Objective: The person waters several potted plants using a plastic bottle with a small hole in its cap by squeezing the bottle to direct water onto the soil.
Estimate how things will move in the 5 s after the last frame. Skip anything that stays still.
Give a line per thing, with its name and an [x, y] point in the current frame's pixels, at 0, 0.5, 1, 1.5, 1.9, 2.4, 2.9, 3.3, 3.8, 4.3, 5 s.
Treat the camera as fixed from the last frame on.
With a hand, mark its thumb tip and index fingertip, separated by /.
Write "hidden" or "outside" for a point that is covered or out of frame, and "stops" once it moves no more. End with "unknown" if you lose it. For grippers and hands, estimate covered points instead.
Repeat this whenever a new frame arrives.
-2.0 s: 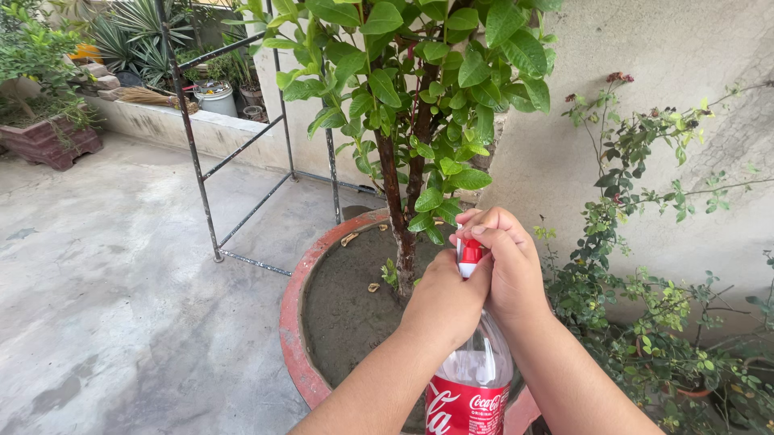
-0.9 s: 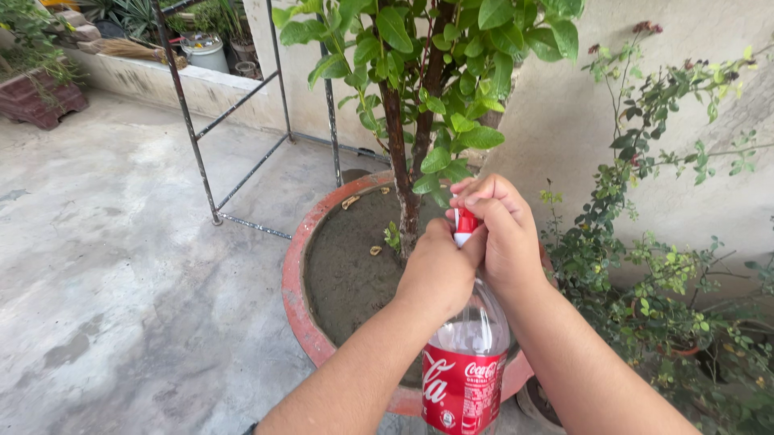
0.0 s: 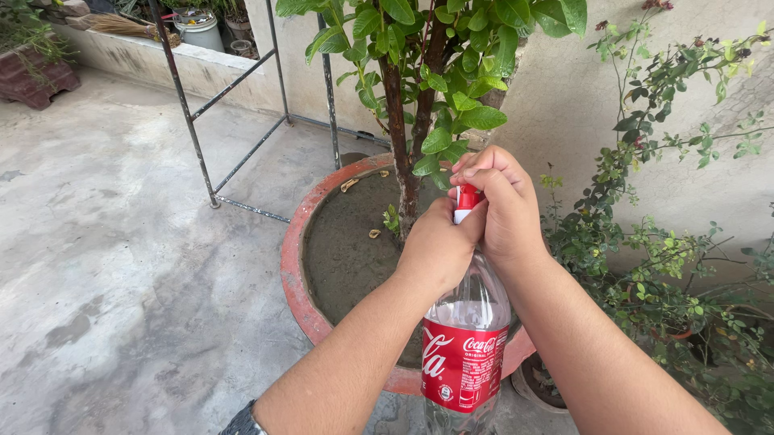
clear Coca-Cola bottle with red spray nozzle: [464, 332] [470, 332] [509, 329] [618, 330] [718, 347] outside [735, 321] [736, 284] [716, 271] [770, 266] outside
left hand: [484, 204]/[463, 221] [484, 200]/[461, 217] [528, 182]/[505, 200] [650, 181]/[614, 198] [751, 198]/[685, 225] outside/[732, 226] [766, 188]/[701, 209] outside/[725, 185] [752, 156]/[714, 177] outside/[768, 159] outside/[770, 147]
right hand: [472, 174]/[475, 178] [468, 170]/[472, 176] [524, 154]/[492, 173] [665, 158]/[636, 184] [772, 171]/[755, 201] outside outside/[767, 185] outside/[752, 154] [748, 128]/[729, 147] outside outside

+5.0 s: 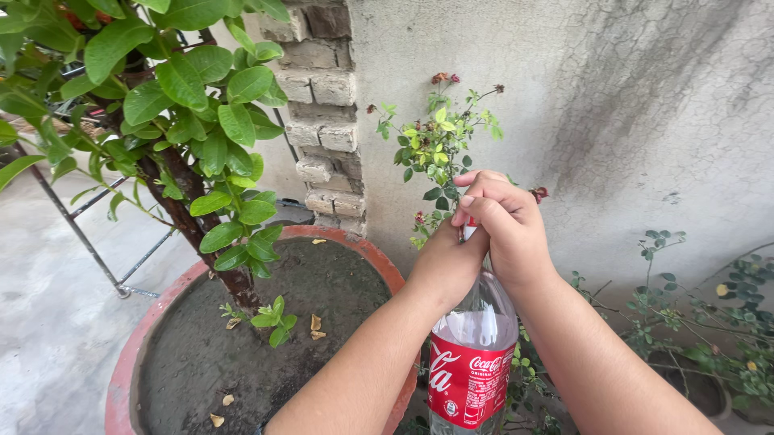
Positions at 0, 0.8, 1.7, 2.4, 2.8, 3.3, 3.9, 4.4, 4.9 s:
clear Coca-Cola bottle with red spray nozzle: [472, 352] [484, 360] [506, 432] outside outside outside outside outside outside
left hand: [492, 218]/[487, 225] [499, 235]/[487, 248] [503, 305]/[496, 308] [540, 325]/[532, 337] [521, 338]/[516, 360] [488, 348]/[488, 361] [444, 349]/[460, 369] [480, 355]/[490, 381] [508, 376]/[508, 393]
right hand: [472, 202]/[460, 220] [486, 218]/[476, 232] [490, 289]/[483, 304] [524, 306]/[516, 321] [504, 321]/[497, 338] [469, 330]/[461, 346] [420, 332]/[413, 347] [459, 337]/[450, 354] [486, 367]/[478, 386]

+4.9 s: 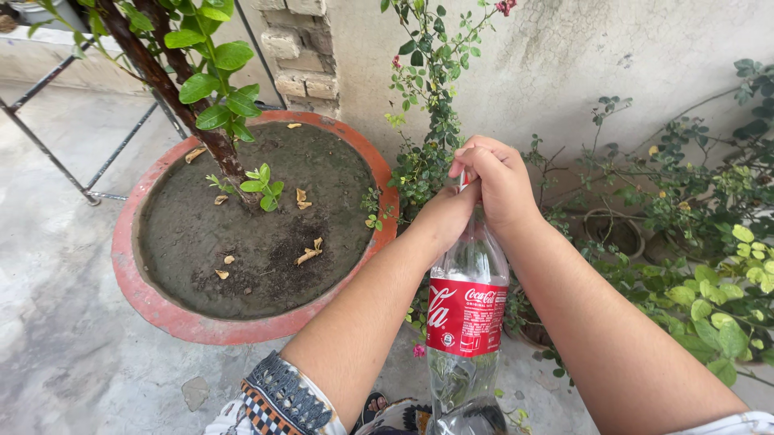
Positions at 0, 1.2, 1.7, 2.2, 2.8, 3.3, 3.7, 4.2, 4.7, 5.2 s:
clear Coca-Cola bottle with red spray nozzle: [468, 288] [549, 367] [536, 371] [525, 391] [520, 429] outside outside outside outside outside
left hand: [481, 176]/[480, 200] [547, 254]/[528, 261] [523, 260]/[524, 269] [508, 275]/[506, 285] [514, 308]/[502, 318] [495, 344]/[502, 348] [493, 367]/[494, 374] [496, 382]/[497, 387] [505, 386]/[507, 391] [555, 393]/[553, 391]
right hand: [465, 153]/[458, 172] [537, 236]/[531, 253] [510, 244]/[507, 260] [491, 264]/[487, 277] [497, 293]/[491, 306] [483, 334]/[475, 352] [479, 349]/[472, 365] [479, 365]/[472, 378] [490, 372]/[482, 385] [538, 375]/[528, 390]

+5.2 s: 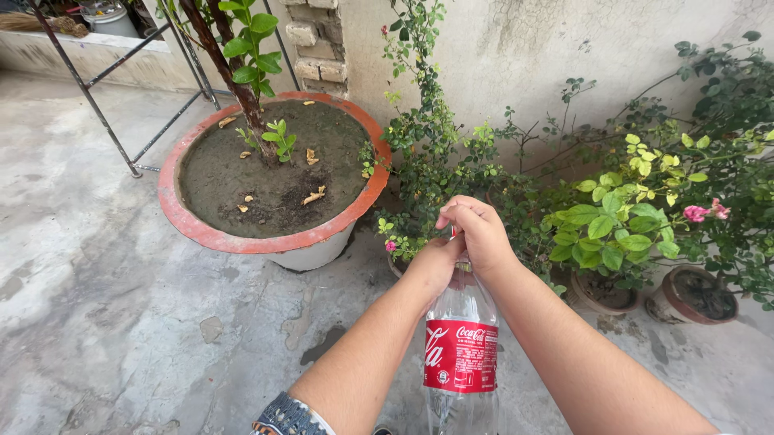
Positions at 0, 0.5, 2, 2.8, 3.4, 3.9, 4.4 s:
clear Coca-Cola bottle with red spray nozzle: [462, 326] [517, 314] [622, 348] [661, 414] [763, 374] outside outside
left hand: [465, 232]/[473, 247] [523, 224]/[529, 242] [634, 233]/[615, 253] [671, 288]/[648, 306] [770, 248]/[738, 266] outside/[767, 233] outside
right hand: [450, 211]/[444, 223] [514, 198]/[507, 211] [642, 211]/[630, 228] [678, 266]/[663, 280] outside outside outside

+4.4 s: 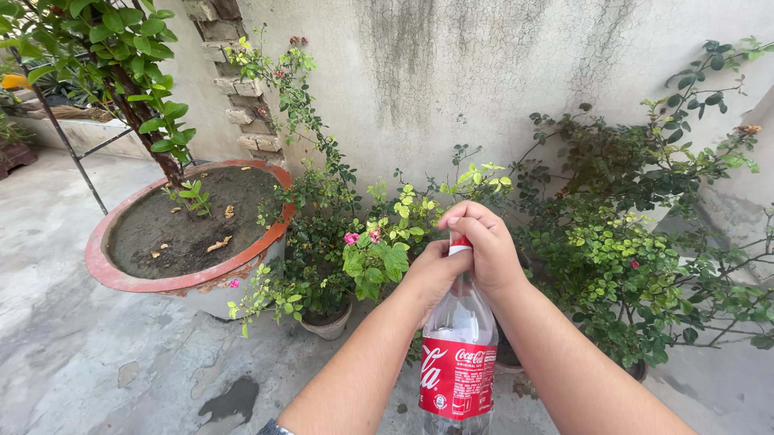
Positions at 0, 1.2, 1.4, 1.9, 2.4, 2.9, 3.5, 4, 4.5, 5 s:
clear Coca-Cola bottle with red spray nozzle: [460, 347] [440, 321] [439, 325] [437, 335] [408, 317] [486, 288] [507, 308] [507, 325] [522, 321] [503, 322]
left hand: [473, 251]/[471, 251] [457, 247]/[428, 229] [458, 255]/[412, 220] [457, 263]/[448, 244] [427, 250]/[424, 189] [505, 220]/[491, 157] [516, 240]/[490, 189] [513, 260]/[484, 213] [532, 254]/[507, 204] [514, 253]/[493, 203]
right hand: [456, 219]/[448, 220] [434, 225]/[429, 224] [436, 224]/[428, 226] [438, 239]/[435, 247] [410, 225]/[407, 230] [478, 201]/[473, 205] [484, 226]/[478, 233] [480, 245]/[472, 250] [499, 237]/[496, 244] [486, 234]/[479, 240]

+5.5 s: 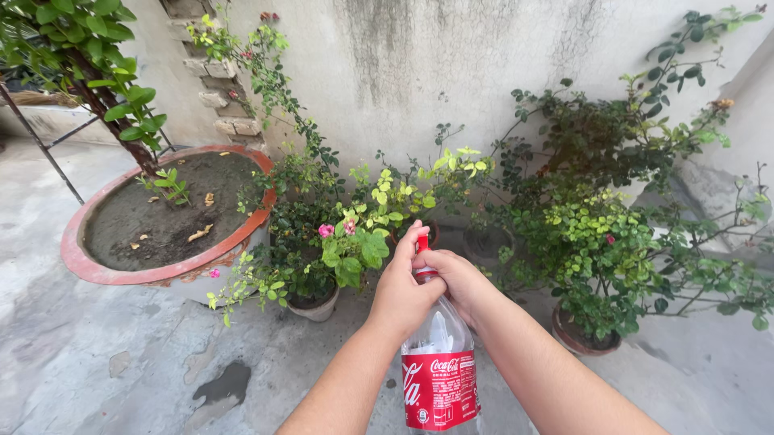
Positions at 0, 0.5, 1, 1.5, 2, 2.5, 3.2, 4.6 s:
clear Coca-Cola bottle with red spray nozzle: [438, 358] [432, 394] [434, 404] [449, 399] [506, 375] [563, 351] [548, 328] [503, 207]
left hand: [443, 279]/[422, 225] [442, 321]/[432, 274] [444, 330]/[435, 282] [457, 322]/[439, 268] [517, 306]/[496, 253] [570, 276]/[550, 232] [550, 261]/[528, 220] [507, 153]/[492, 124]
right hand: [419, 260]/[415, 262] [425, 299]/[420, 302] [428, 307]/[422, 313] [442, 298]/[433, 307] [490, 281]/[484, 288] [533, 258]/[530, 266] [517, 245]/[508, 252] [487, 152]/[480, 160]

